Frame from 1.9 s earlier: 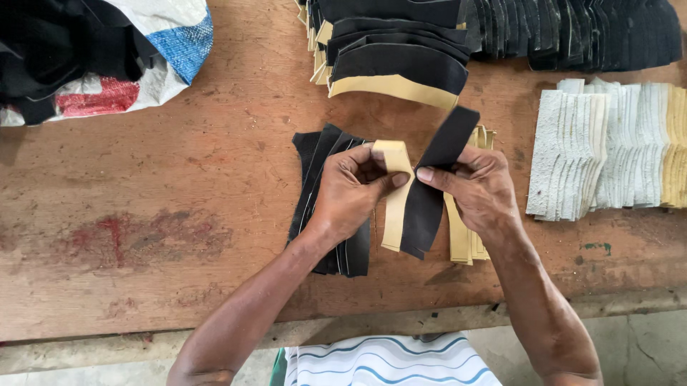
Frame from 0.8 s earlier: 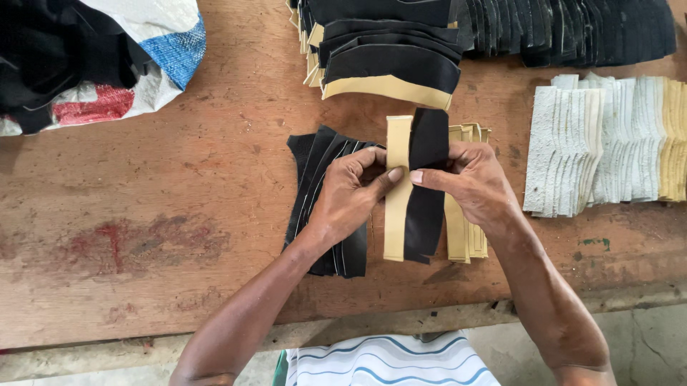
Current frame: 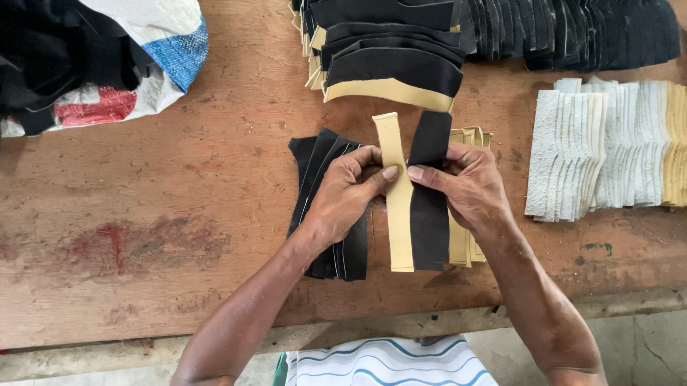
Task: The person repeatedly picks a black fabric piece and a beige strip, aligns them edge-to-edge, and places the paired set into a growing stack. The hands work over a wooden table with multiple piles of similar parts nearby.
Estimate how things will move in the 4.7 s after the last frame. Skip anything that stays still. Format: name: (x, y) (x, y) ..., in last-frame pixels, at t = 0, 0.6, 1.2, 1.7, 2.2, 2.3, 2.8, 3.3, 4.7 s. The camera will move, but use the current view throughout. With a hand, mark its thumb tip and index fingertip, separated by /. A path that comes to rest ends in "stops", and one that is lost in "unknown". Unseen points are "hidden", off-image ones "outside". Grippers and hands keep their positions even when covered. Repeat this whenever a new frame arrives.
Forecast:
black fabric piece: (430, 193) (427, 203) (424, 211) (428, 207) (429, 205) (429, 207) (426, 207) (425, 206) (417, 211)
beige strip: (399, 193) (398, 205) (394, 213) (398, 206) (401, 206) (401, 209) (398, 210) (397, 209) (392, 216)
left hand: (396, 168)/(400, 170) (401, 173)/(405, 186) (384, 151)/(397, 162) (399, 173)/(394, 152) (403, 182)/(396, 147) (404, 182)/(396, 146) (398, 172)/(398, 158) (393, 168)/(398, 160) (383, 159)/(396, 155)
right hand: (414, 174)/(414, 159) (416, 184)/(413, 172) (409, 196)/(404, 184) (416, 189)/(415, 181) (421, 184)/(415, 171) (420, 183)/(416, 170) (421, 181)/(415, 163) (413, 176)/(407, 157) (404, 172)/(407, 154)

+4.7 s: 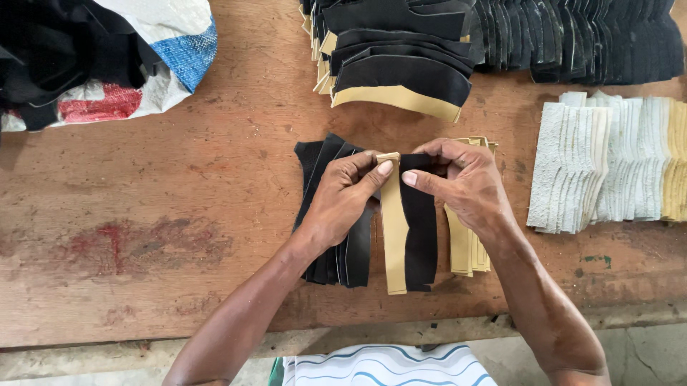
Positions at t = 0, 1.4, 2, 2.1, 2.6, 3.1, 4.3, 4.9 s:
black fabric piece: (420, 218) (421, 217) (424, 217) (425, 218) (423, 225) (418, 228) (410, 82) (413, 77)
beige strip: (394, 222) (395, 222) (397, 220) (398, 222) (396, 228) (391, 230) (396, 112) (399, 101)
left hand: (388, 165)/(400, 161) (392, 166)/(403, 167) (395, 166)/(403, 174) (394, 169)/(402, 178) (396, 179)/(404, 180) (394, 177)/(400, 169) (311, 121)/(293, 83) (364, 172)/(380, 131)
right hand: (408, 179)/(411, 160) (416, 170)/(415, 160) (419, 167)/(415, 159) (417, 171)/(415, 159) (410, 174)/(408, 169) (409, 189)/(410, 178) (434, 121)/(443, 91) (397, 156)/(411, 101)

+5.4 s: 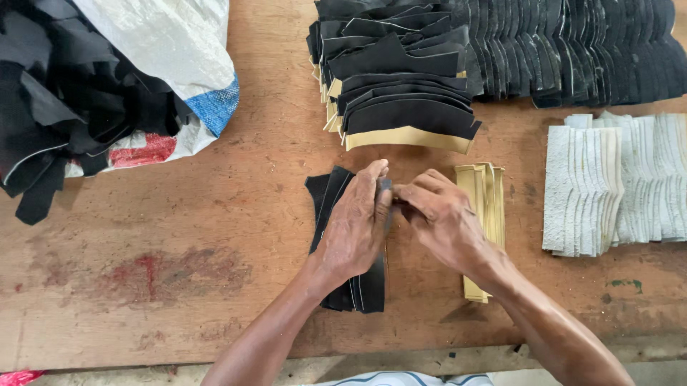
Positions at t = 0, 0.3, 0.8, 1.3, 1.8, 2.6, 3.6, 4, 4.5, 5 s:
black fabric piece: (374, 263) (416, 265) (449, 312) (439, 302) (408, 207) (416, 221) (463, 198) (497, 166) (483, 257) (430, 211)
beige strip: (472, 220) (472, 220) (472, 220) (472, 220) (472, 220) (472, 220) (472, 220) (484, 234) (493, 246) (488, 256)
left hand: (387, 193)/(381, 161) (390, 207)/(393, 200) (399, 217)/(393, 195) (428, 266)/(439, 222) (394, 168)/(400, 162) (403, 190)/(414, 166) (444, 211)/(443, 203) (441, 175)/(454, 164) (422, 265)/(452, 248) (421, 228)/(422, 213)
right hand: (400, 208)/(392, 196) (454, 260)/(447, 258) (483, 310)/(474, 308) (450, 254)/(443, 247) (432, 137)/(461, 63) (455, 208)/(459, 169) (455, 213)/(496, 163) (452, 213)/(496, 158) (436, 269)/(450, 186) (461, 297)/(436, 231)

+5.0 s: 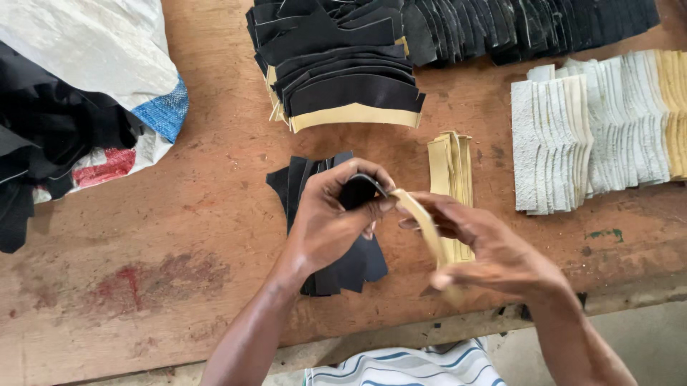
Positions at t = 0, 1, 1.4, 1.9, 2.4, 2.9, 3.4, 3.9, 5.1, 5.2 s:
black fabric piece: (360, 191) (359, 187) (379, 183) (387, 192) (388, 197) (389, 197) (389, 198) (386, 197) (383, 203) (382, 200)
beige strip: (427, 228) (413, 192) (394, 195) (386, 197) (383, 197) (382, 196) (381, 197) (377, 196) (360, 216) (360, 214)
left hand: (390, 207)/(390, 191) (379, 179)/(378, 160) (386, 189)/(381, 161) (390, 192)/(382, 171) (392, 194)/(384, 171) (394, 196)/(385, 174) (396, 196)/(384, 178) (394, 194)/(383, 174) (399, 191)/(393, 174) (395, 190)/(390, 173)
right hand: (434, 270)/(408, 207) (436, 181)/(434, 157) (426, 192)/(427, 168) (425, 191)/(427, 169) (426, 192)/(430, 170) (424, 192)/(428, 171) (423, 194)/(425, 174) (420, 194)/(423, 171) (405, 195)/(409, 182) (405, 192)/(409, 179)

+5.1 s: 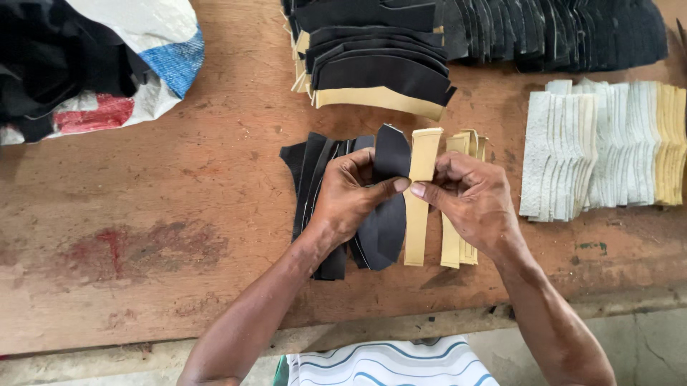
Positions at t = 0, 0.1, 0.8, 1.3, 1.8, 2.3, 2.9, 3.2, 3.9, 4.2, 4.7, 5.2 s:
black fabric piece: (391, 193) (389, 190) (392, 194) (392, 193) (390, 202) (386, 204) (387, 209) stops
beige strip: (419, 195) (416, 193) (420, 195) (419, 195) (418, 202) (414, 204) (413, 212) stops
left hand: (408, 183)/(404, 166) (404, 181)/(400, 164) (404, 183)/(402, 160) (405, 181)/(402, 161) (409, 188)/(408, 163) (407, 181)/(405, 159) (398, 180)/(397, 160) (401, 181)/(398, 160) (403, 174)/(404, 154) (400, 171)/(399, 153) (399, 167)/(400, 144) (400, 167)/(400, 147)
right hand: (414, 188)/(418, 175) (414, 185)/(418, 173) (419, 186)/(417, 172) (420, 185)/(419, 172) (427, 180)/(423, 165) (417, 176)/(418, 167) (418, 177)/(415, 168) (416, 178)/(417, 171) (424, 172)/(424, 162) (421, 169)/(422, 158) (418, 164)/(418, 149) (421, 162)/(420, 149)

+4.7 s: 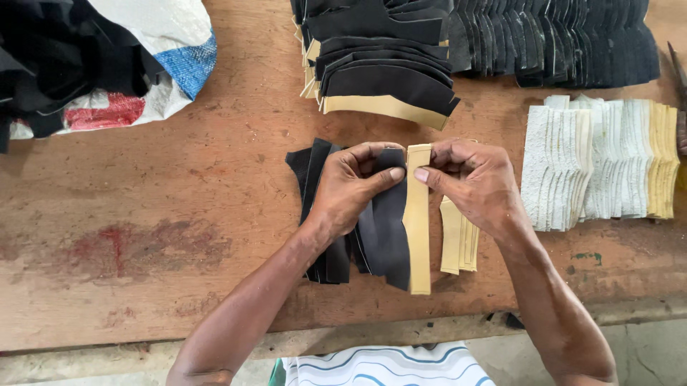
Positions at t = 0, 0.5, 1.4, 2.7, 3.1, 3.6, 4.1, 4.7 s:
black fabric piece: (391, 218) (390, 219) (392, 218) (394, 224) (396, 226) (386, 237) (398, 229) (443, 154)
beige strip: (416, 220) (416, 220) (419, 219) (421, 225) (422, 227) (410, 236) (425, 229) (419, 145)
left hand: (401, 173)/(402, 152) (402, 173)/(403, 154) (402, 169)/(410, 162) (403, 172)/(411, 165) (408, 172)/(412, 163) (404, 176)/(409, 167) (408, 186)/(409, 164) (402, 193)/(393, 156)
right hand: (420, 172)/(420, 156) (423, 170)/(422, 157) (424, 167)/(426, 152) (424, 168)/(422, 159) (425, 168)/(425, 158) (412, 174)/(412, 171) (421, 184)/(421, 177) (441, 164)/(441, 135)

